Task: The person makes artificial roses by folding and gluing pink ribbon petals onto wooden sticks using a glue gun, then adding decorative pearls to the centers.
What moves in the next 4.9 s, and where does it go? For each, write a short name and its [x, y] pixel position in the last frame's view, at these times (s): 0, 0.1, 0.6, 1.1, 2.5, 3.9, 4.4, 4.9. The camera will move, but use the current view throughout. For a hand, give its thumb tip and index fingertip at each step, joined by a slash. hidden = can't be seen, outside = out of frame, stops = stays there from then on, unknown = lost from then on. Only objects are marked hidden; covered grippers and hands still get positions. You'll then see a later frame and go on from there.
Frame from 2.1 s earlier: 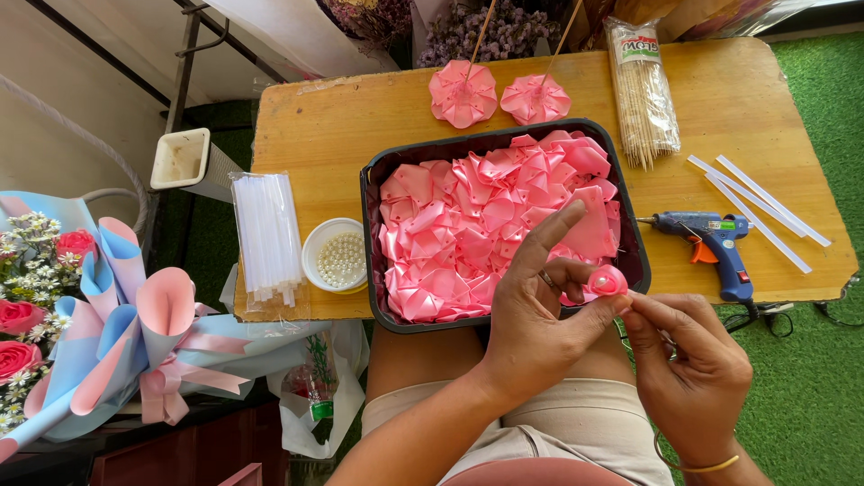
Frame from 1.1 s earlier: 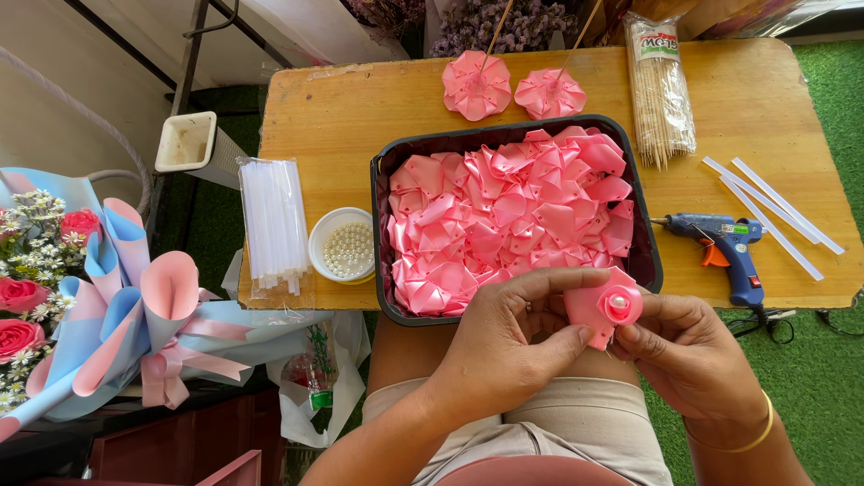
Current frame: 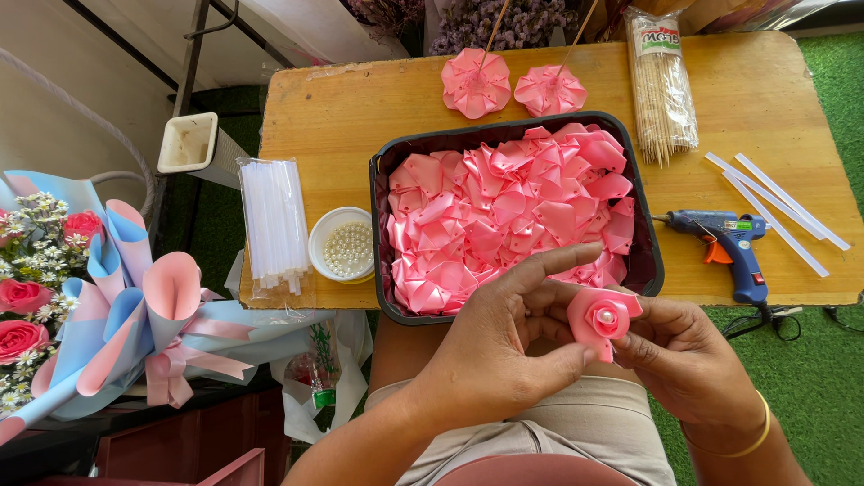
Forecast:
pink ribbon rose with pearl center on a wooden stick: [606, 317] [604, 314] [594, 304] [572, 299] [590, 295] [756, 230] [837, 240] [811, 256]
blue hot glue gun: [728, 236] [728, 236] [728, 236] [728, 236] [728, 236] [725, 238] [779, 241] [755, 248]
pink ribbon petal: [585, 323] [583, 321] [573, 304] [555, 299] hidden hidden hidden hidden
left hand: [605, 360]/[605, 251] [603, 369]/[604, 245] [609, 324]/[565, 228] [586, 308]/[565, 250] [621, 358]/[575, 256] [587, 160]/[597, 158] [588, 146]/[597, 151] [557, 187]/[554, 169]
right hand: [614, 341]/[588, 316] [614, 341]/[586, 310] [607, 338]/[592, 313] [594, 330]/[585, 315] [596, 329]/[602, 322] [719, 275]/[745, 274] [765, 289]/[777, 260] [700, 286]/[767, 259]

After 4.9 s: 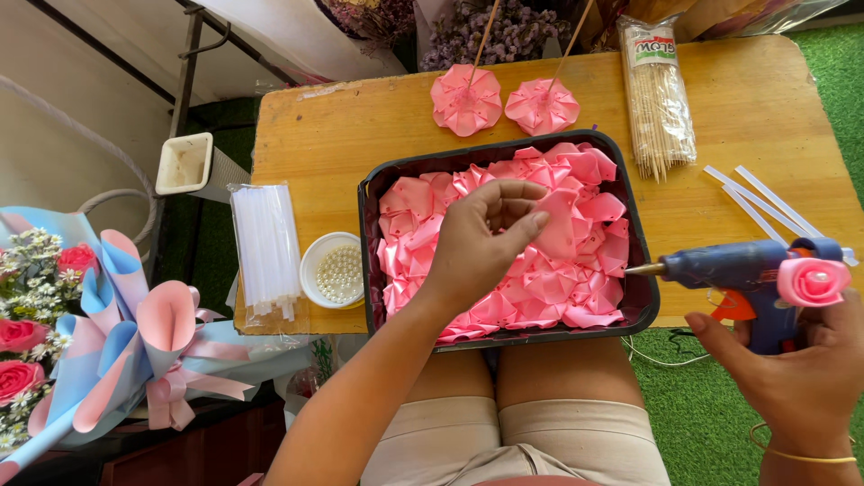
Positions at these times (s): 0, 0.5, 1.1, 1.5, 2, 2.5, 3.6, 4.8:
pink ribbon rose with pearl center on a wooden stick: [814, 282] [775, 307] [831, 295] [821, 307] [724, 329] [717, 325] [764, 233] [654, 343]
blue hot glue gun: [753, 277] [713, 293] [763, 282] [755, 291] [676, 308] [669, 303] [732, 247] [728, 273]
pink ribbon petal: [555, 223] [538, 271] [544, 260] [548, 254] [538, 281] [540, 288] [545, 309] [608, 360]
left hand: [545, 217]/[542, 197] [532, 262]/[531, 255] [523, 279]/[551, 279] [531, 269]/[554, 240] [523, 297]/[541, 274] [523, 304]/[543, 284] [535, 322]/[541, 280] [604, 378]/[637, 320]
right hand: [699, 311]/[769, 283] [678, 332]/[746, 303] [720, 316]/[770, 321] [708, 327]/[773, 300] [663, 347]/[744, 330] [663, 345]/[734, 324] [713, 276]/[758, 281] [652, 377]/[636, 371]

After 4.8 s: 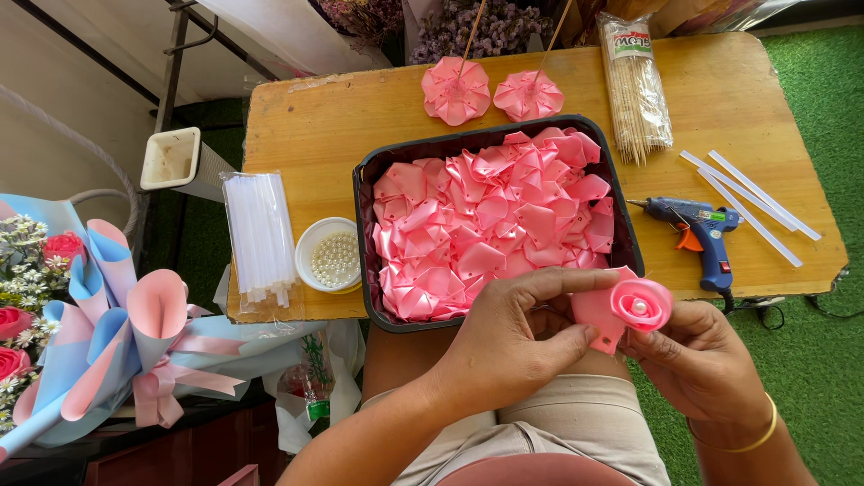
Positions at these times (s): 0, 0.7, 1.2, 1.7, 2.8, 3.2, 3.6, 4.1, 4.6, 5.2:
pink ribbon rose with pearl center on a wooden stick: [640, 305] [623, 321] [618, 313] [613, 311] [565, 285] [557, 280] [555, 281] [557, 278] [592, 307] [596, 336]
left hand: [596, 330]/[625, 274] [611, 355]/[625, 275] [600, 357]/[609, 265] [622, 339]/[560, 228] [581, 298]/[556, 252] [580, 292]/[541, 221] [569, 287]/[538, 226] [571, 284]/[537, 220] [604, 347]/[586, 290] [597, 388]/[583, 308]
right hand: [639, 337]/[625, 333] [628, 347]/[616, 335] [628, 347]/[610, 333] [621, 350]/[601, 314] [592, 318]/[597, 291] [586, 309]/[588, 292] [584, 308]/[588, 290] [576, 306]/[594, 270] [593, 349]/[607, 310] [591, 382]/[596, 320]

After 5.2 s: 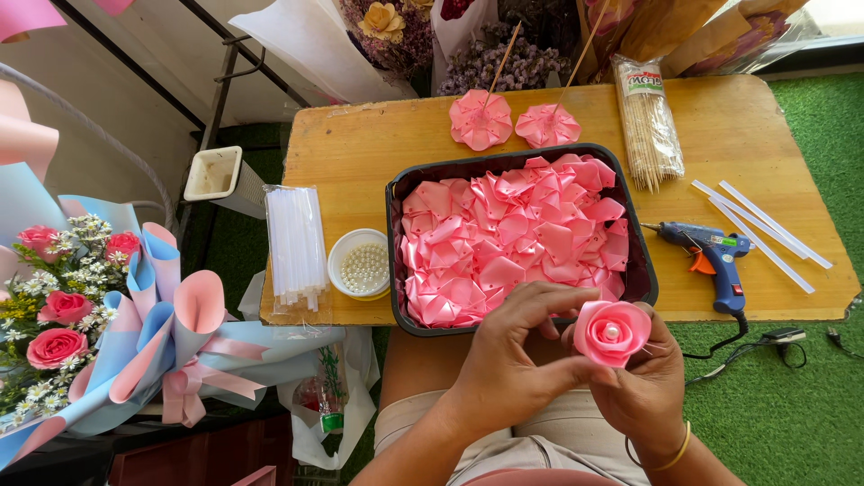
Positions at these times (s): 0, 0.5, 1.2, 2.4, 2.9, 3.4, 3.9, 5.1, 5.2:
pink ribbon rose with pearl center on a wooden stick: [612, 332] [606, 295] [716, 364] [622, 307] [644, 299] [713, 289] [746, 333] [671, 295] [659, 293]
left hand: [613, 373]/[600, 303] [527, 346]/[525, 349] [577, 419]/[562, 425] [563, 349]/[543, 354] [567, 355]/[545, 357] [395, 320]/[396, 311] [423, 306]/[418, 302] [564, 351]/[558, 334] [572, 350]/[570, 339]
right hand: [607, 377]/[611, 323] [597, 344]/[607, 338] [617, 411]/[608, 394] [594, 352]/[585, 340] [615, 345]/[605, 348] [669, 336]/[662, 324] [682, 360]/[679, 367] [603, 353]/[581, 342] [596, 355]/[576, 353]

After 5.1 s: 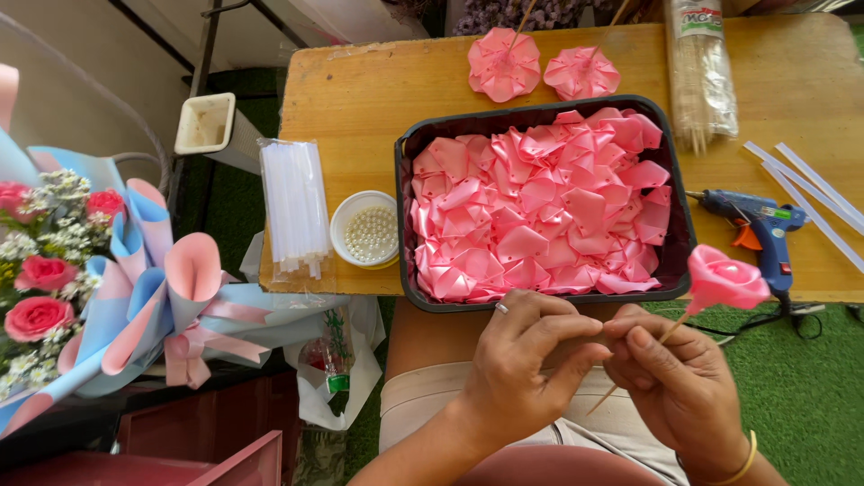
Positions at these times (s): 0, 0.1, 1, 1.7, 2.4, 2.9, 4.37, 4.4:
pink ribbon rose with pearl center on a wooden stick: [725, 281] [711, 278] hidden [828, 203] [781, 319] [772, 319] [799, 225] [790, 234]
blue hot glue gun: [761, 220] [761, 220] [761, 220] [791, 216] [693, 279] [688, 271] [804, 222] [804, 222]
pink ribbon petal: hidden hidden hidden hidden [546, 262] [555, 270] [565, 279] [573, 278]
left hand: [601, 344]/[595, 325] [610, 344]/[609, 332] [417, 283]/[433, 266] [459, 253]/[467, 238] [531, 278]/[545, 242] [539, 284]/[552, 251] [555, 285]/[562, 258] [561, 286]/[569, 257]
right hand: [638, 341]/[612, 328] [630, 343]/[606, 340] [785, 265]/[794, 270] [776, 257]/[795, 254] [671, 323]/[734, 352] [675, 311]/[736, 351] [782, 270]/[766, 263] [769, 278]/[755, 265]

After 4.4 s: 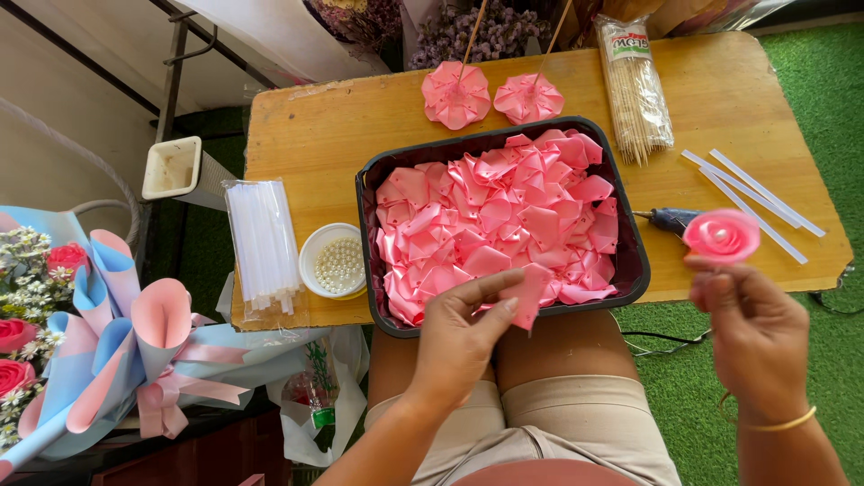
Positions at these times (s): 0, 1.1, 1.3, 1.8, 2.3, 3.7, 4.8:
pink ribbon rose with pearl center on a wooden stick: [721, 236] [629, 302] [622, 311] [619, 332] [610, 334] [575, 333] [584, 313]
pink ribbon petal: [528, 294] [577, 318] [576, 319] [575, 334] [569, 335] hidden hidden
left hand: [517, 303]/[523, 274] [581, 338]/[600, 277] [591, 346]/[597, 271] [591, 361]/[592, 266] [600, 387]/[583, 256] [587, 349]/[559, 258] [572, 337]/[567, 304]
right hand: [708, 279]/[695, 267] [622, 344]/[615, 318] [621, 351]/[609, 322] [619, 362]/[607, 339] [617, 360]/[593, 326] [591, 355]/[583, 355] [582, 350]/[581, 340]

